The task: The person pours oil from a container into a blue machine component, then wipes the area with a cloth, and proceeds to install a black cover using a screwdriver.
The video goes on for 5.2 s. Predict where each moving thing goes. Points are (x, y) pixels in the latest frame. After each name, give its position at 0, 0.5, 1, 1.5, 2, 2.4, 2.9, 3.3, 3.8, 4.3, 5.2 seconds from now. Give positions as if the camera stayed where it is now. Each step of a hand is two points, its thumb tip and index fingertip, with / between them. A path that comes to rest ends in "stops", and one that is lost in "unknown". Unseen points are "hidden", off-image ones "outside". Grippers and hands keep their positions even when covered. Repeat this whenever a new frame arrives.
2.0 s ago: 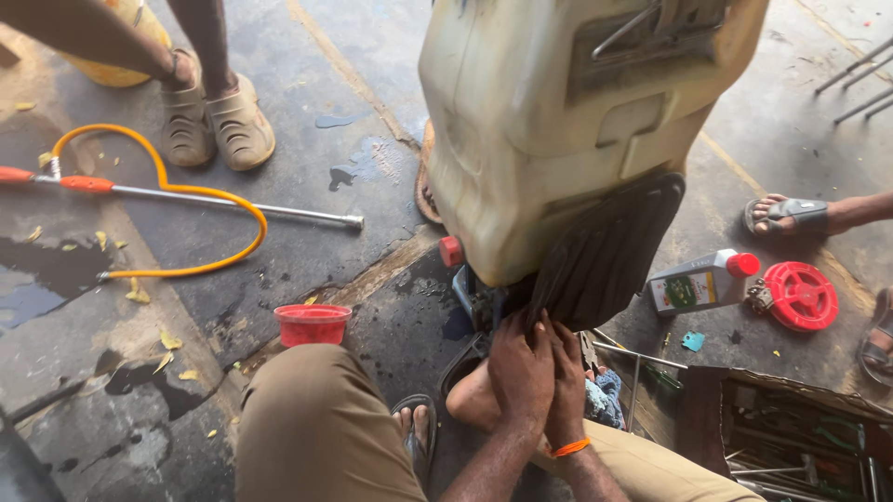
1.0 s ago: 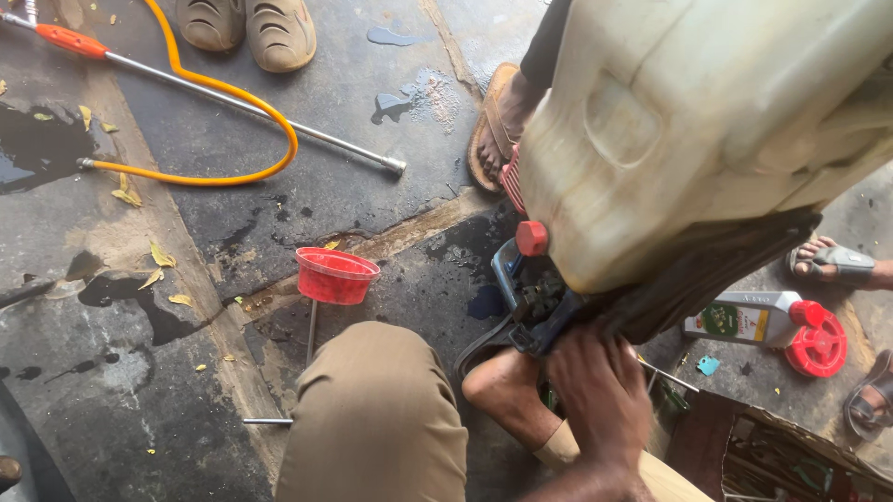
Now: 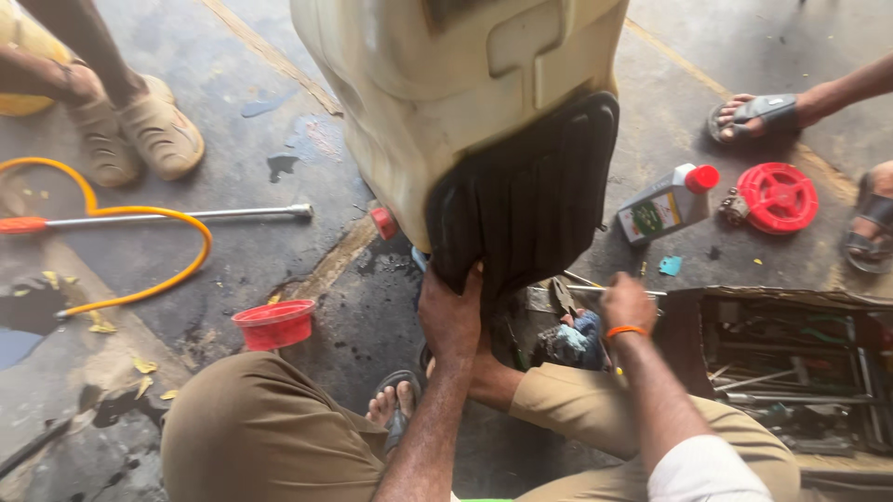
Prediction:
screwdriver with yellow shaft and green handle: (613, 307) (600, 314) (606, 320) (654, 298) (705, 342) (556, 330) (539, 328) (533, 323) (544, 314) (536, 320) (528, 312)
right hand: (611, 288)/(610, 288) (606, 312)/(615, 301) (609, 310)/(618, 301) (651, 293)/(661, 295) (702, 329)/(664, 324) (576, 372)/(580, 337) (554, 359)/(558, 328) (568, 365)/(550, 324) (570, 349)/(575, 322) (559, 348)/(566, 322) (554, 326)/(541, 333)

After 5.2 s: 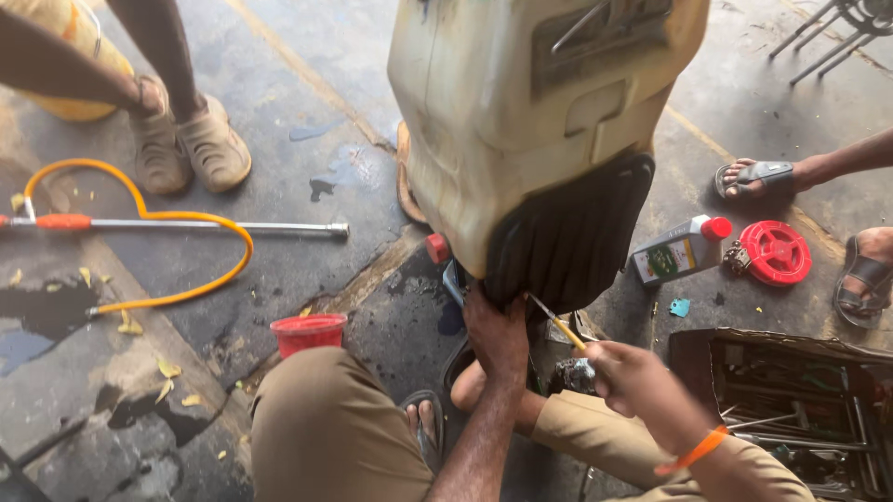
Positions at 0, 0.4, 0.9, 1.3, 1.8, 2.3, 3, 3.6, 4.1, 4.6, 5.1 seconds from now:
screwdriver with yellow shaft and green handle: (572, 337) (575, 345) (581, 351) (572, 343) (572, 351) (573, 346) (573, 335) (573, 334) (624, 340) (629, 325) (566, 349)
left hand: (523, 294)/(482, 278) (524, 294)/(480, 277) (521, 292)/(478, 276) (520, 292)/(476, 275) (520, 293)/(481, 275) (525, 295)/(490, 283) (520, 289)/(481, 278) (512, 297)/(477, 275) (506, 277)/(466, 251) (261, 281)/(241, 242) (457, 272)/(423, 236)
right hand: (594, 352)/(580, 359) (591, 356)/(579, 360) (580, 350)/(578, 341) (584, 352)/(571, 348) (580, 359)/(580, 348) (577, 380)/(582, 347) (576, 363)/(589, 349) (583, 359)/(590, 340) (638, 348)/(610, 354) (611, 330)/(605, 330) (550, 371)/(569, 345)

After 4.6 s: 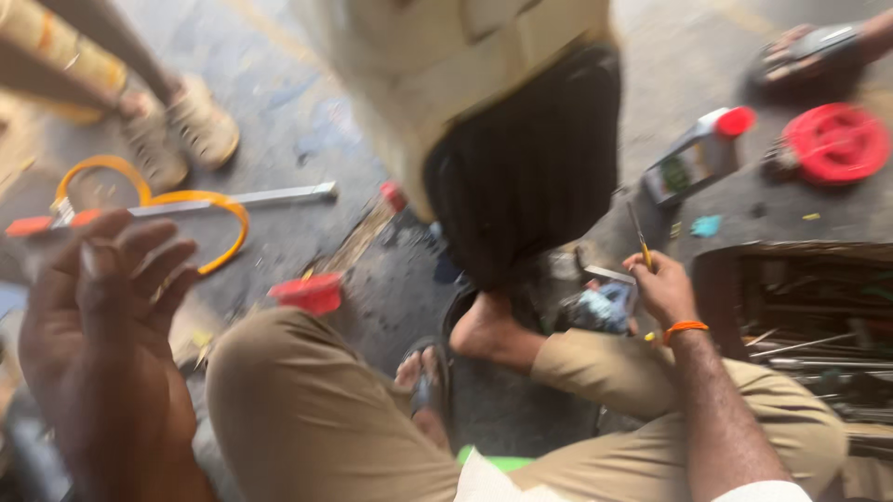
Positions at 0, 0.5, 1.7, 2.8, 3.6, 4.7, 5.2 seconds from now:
screwdriver with yellow shaft and green handle: (647, 257) (589, 291) (657, 255) stops
black ribbed cover: (527, 165) (527, 165) (527, 165) (534, 161) (534, 159) (494, 181) (500, 176)
left hand: (113, 246)/(116, 211) (388, 218)/(361, 185) (429, 221)/(408, 189) (482, 281)/(473, 275) (494, 285)/(490, 283) stops
right hand: (634, 264)/(628, 265) (575, 313)/(596, 284) (603, 226)/(617, 211) (506, 297)/(503, 288) (513, 294)/(507, 286) (481, 294)/(475, 264) (507, 295)/(493, 277)

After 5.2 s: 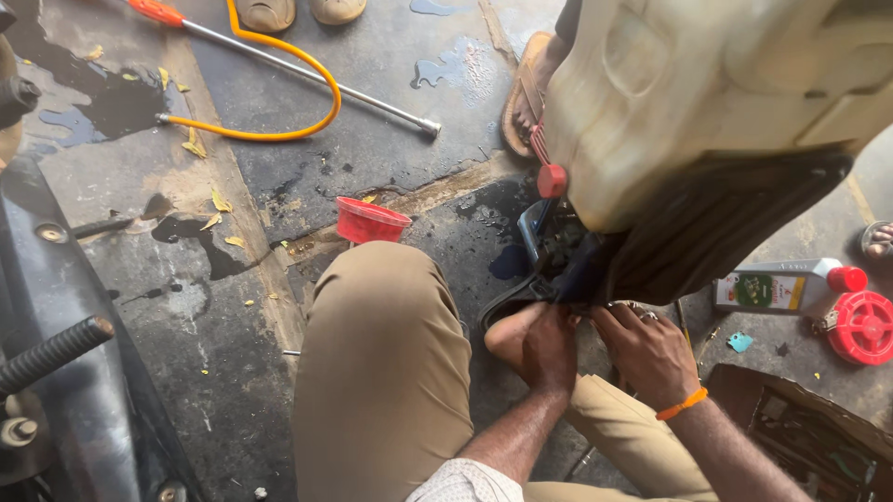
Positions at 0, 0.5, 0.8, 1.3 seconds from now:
screwdriver with yellow shaft and green handle: (685, 335) (685, 335) (685, 335) (700, 351)
black ribbed cover: (712, 230) (705, 218) (728, 214) (748, 223)
right hand: (601, 332)/(594, 308) (586, 324)/(582, 301) (595, 327)/(589, 301) (692, 356)/(703, 355)

